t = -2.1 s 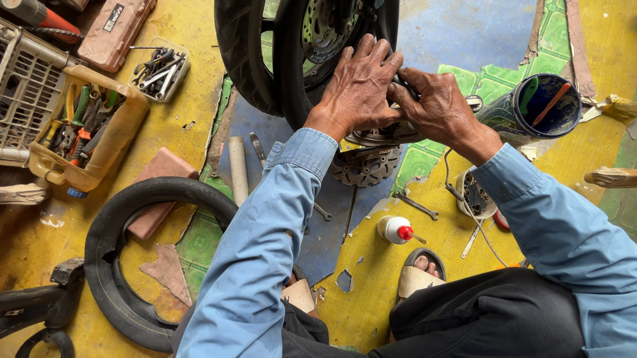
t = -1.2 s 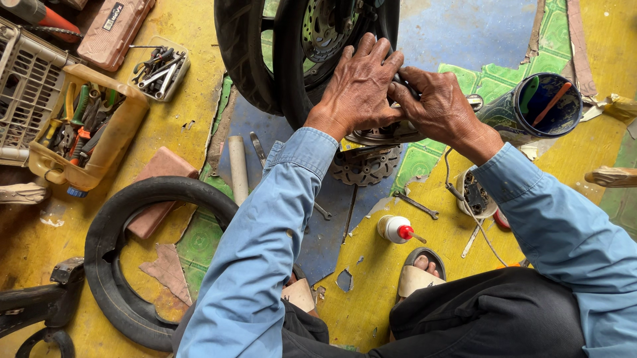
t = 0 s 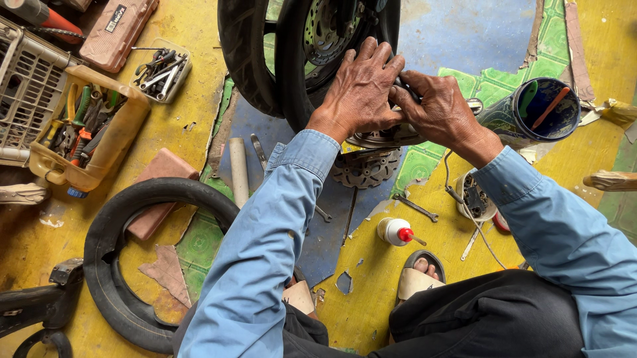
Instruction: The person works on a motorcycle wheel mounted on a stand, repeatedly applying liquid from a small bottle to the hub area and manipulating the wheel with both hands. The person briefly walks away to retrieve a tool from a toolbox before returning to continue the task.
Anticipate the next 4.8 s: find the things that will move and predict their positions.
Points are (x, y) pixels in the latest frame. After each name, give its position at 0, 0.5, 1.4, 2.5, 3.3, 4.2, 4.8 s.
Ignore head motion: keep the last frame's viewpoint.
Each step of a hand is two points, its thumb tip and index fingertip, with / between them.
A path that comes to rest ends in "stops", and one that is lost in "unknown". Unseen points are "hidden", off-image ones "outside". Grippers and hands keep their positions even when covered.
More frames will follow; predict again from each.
left hand: (403, 115)/(397, 61) (401, 114)/(395, 62) (399, 115)/(395, 62) (391, 117)/(390, 67) stops

